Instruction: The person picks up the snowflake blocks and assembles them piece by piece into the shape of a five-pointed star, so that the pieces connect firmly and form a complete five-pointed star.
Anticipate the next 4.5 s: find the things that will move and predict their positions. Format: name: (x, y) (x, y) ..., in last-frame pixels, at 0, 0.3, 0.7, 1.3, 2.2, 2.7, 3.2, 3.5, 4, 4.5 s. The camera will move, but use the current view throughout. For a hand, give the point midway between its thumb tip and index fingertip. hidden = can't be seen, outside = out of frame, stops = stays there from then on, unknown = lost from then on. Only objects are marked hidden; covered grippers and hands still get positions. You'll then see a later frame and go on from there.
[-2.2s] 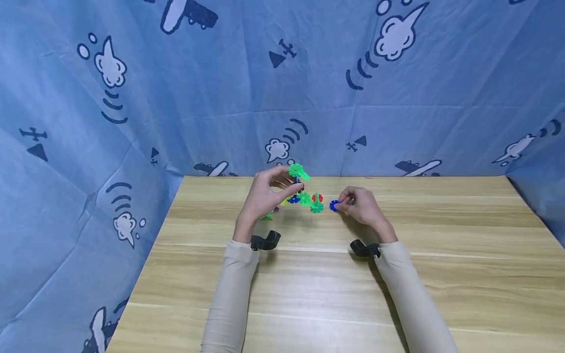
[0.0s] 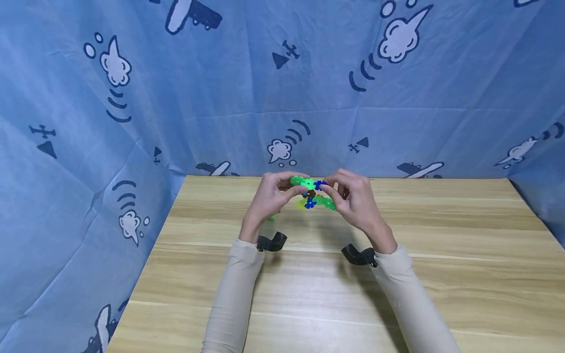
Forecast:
large multicolored snowflake block assembly: (311, 195) (310, 194) (313, 194) (310, 193) (288, 186) (274, 176) (275, 177) (280, 179) (290, 185) (300, 193)
blue snowflake block: (320, 185) (318, 186) (321, 182) (317, 180) (288, 172) (270, 161) (272, 162) (277, 164) (287, 170) (300, 178)
green and white snowflake block cluster: (272, 218) (272, 218) (272, 218) (272, 218) (272, 218) (272, 218) (264, 212) (289, 201) (327, 167) (322, 166)
left hand: (318, 184) (317, 185) (319, 182) (317, 179) (294, 172) (275, 162) (278, 163) (283, 165) (293, 172) (306, 181)
right hand: (331, 188) (330, 189) (331, 185) (330, 186) (332, 182) (285, 220) (283, 215) (305, 204) (340, 173) (334, 171)

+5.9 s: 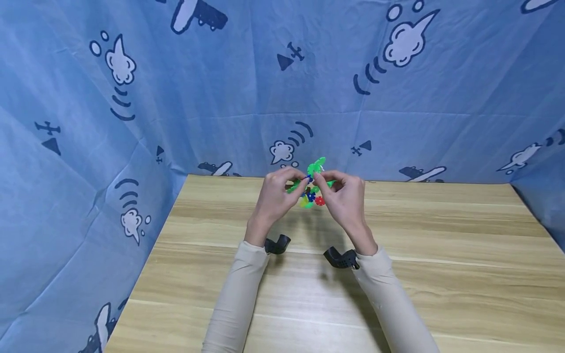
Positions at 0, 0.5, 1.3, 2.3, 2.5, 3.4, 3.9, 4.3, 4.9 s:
large multicolored snowflake block assembly: (308, 192) (305, 190) (298, 187) (303, 196) (305, 199) (309, 204) (301, 200) (296, 199) (296, 199)
blue snowflake block: (310, 178) (309, 178) (307, 178) (306, 185) (309, 188) (306, 195) (298, 191) (291, 188) (291, 188)
green and white snowflake block cluster: (316, 168) (317, 169) (314, 172) (314, 170) (317, 174) (312, 183) (305, 182) (297, 177) (298, 178)
left hand: (317, 181) (318, 181) (316, 182) (314, 182) (316, 185) (315, 181) (313, 179) (303, 174) (303, 174)
right hand: (323, 176) (324, 177) (321, 181) (329, 183) (328, 185) (325, 191) (327, 184) (334, 202) (333, 208)

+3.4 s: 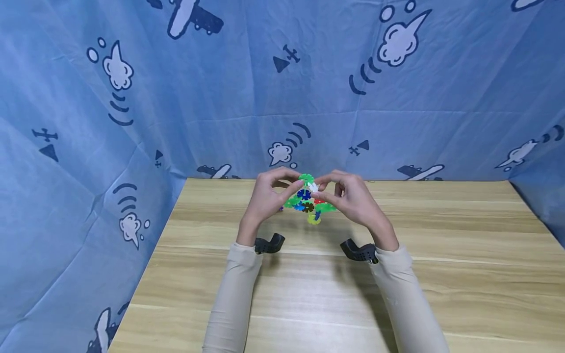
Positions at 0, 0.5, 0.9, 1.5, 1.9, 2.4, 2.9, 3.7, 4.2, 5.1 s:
large multicolored snowflake block assembly: (307, 204) (299, 201) (294, 200) (294, 200) (294, 200) (294, 200) (297, 201) stops
blue snowflake block: (304, 195) (296, 192) (289, 189) (288, 189) (288, 190) (288, 189) (292, 190) stops
green and white snowflake block cluster: (309, 183) (302, 182) (294, 178) (295, 178) (294, 178) (294, 179) (297, 179) (298, 179) (296, 177) (294, 175)
red snowflake block: (319, 201) (319, 202) (319, 202) (321, 205) (320, 208) (332, 180) (315, 184) (310, 187) (310, 183) (309, 181)
left hand: (313, 181) (310, 179) (301, 174) (300, 174) (300, 174) (300, 174) (302, 175) (302, 174) (301, 172) (298, 172)
right hand: (323, 191) (325, 185) (333, 202) (332, 208) (334, 212) (341, 186) (327, 189) (319, 194) (319, 189) (315, 186)

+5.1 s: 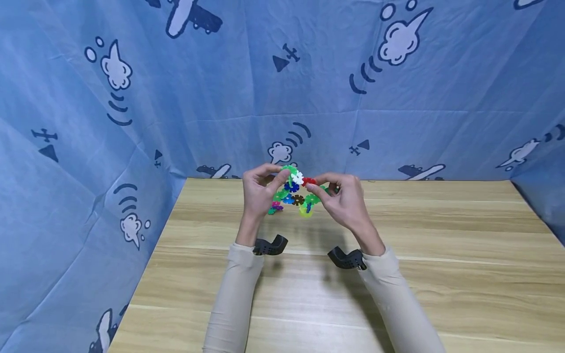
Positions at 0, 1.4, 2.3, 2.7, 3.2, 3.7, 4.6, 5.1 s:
large multicolored snowflake block assembly: (299, 198) (308, 198) (300, 191) (285, 176) (286, 178) (288, 176) (295, 182) (300, 184)
blue snowflake block: (292, 186) (299, 189) (287, 188) (274, 177) (276, 178) (278, 178) (285, 184) (292, 184)
green and white snowflake block cluster: (294, 176) (299, 180) (287, 181) (281, 177) (274, 173) (274, 175) hidden hidden
red snowflake block: (309, 181) (310, 180) (294, 180) (277, 166) (278, 168) (279, 167) (290, 173) (296, 174)
purple, pink and green snowflake block cluster: (275, 207) (275, 207) (275, 207) (275, 207) (273, 204) (308, 184) (315, 158) (302, 162)
left hand: (298, 172) (304, 171) (300, 178) (283, 166) (283, 168) (285, 168) (296, 173) (302, 175)
right hand: (315, 187) (323, 181) (334, 169) (313, 197) (286, 207) (321, 189) (326, 165) (314, 169)

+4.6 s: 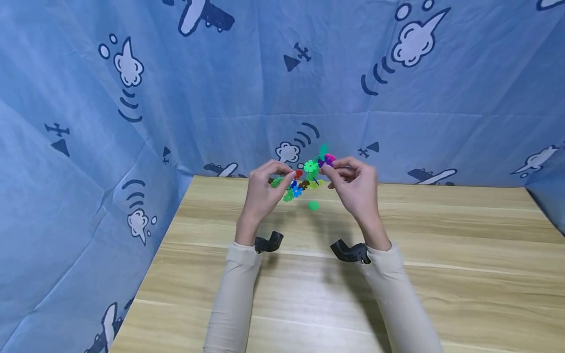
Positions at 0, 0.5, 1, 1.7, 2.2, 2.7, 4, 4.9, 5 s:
large multicolored snowflake block assembly: (303, 182) (308, 185) (305, 186) (302, 185) (304, 187) (305, 186) (313, 196) stops
blue snowflake block: (293, 184) (300, 185) hidden hidden hidden hidden (301, 194) stops
red snowflake block: (298, 174) (304, 174) (303, 174) (304, 177) (307, 176) hidden (306, 184) stops
purple, pink and green snowflake block cluster: (327, 159) (312, 163) (310, 163) (309, 167) (312, 164) (313, 163) (316, 174) stops
left hand: (304, 174) (310, 176) (310, 175) (309, 176) (314, 177) (314, 176) (314, 182) stops
right hand: (335, 167) (323, 170) (320, 171) (318, 176) (319, 174) (320, 174) (331, 173) (331, 177) (332, 180)

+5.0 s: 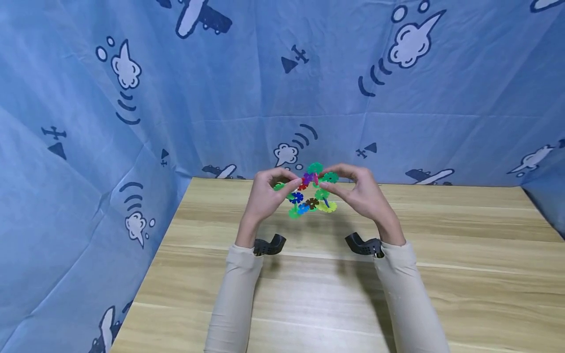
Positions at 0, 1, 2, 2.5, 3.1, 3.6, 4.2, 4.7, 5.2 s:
blue snowflake block: (297, 197) (292, 202) (285, 198) (285, 200) (292, 208) (291, 207) stops
red snowflake block: (302, 186) (291, 184) (282, 179) (289, 187) (297, 196) (295, 194) stops
purple, pink and green snowflake block cluster: (312, 176) (303, 174) (294, 171) (295, 172) (304, 181) (303, 178) (298, 172) stops
light green snowflake block: hidden hidden hidden (328, 194) (327, 170) (318, 176) (313, 181) (311, 185) (311, 188)
right hand: (330, 181) (330, 178) (324, 206) (338, 195) (338, 171) (327, 177) (323, 183) (322, 188) (321, 193)

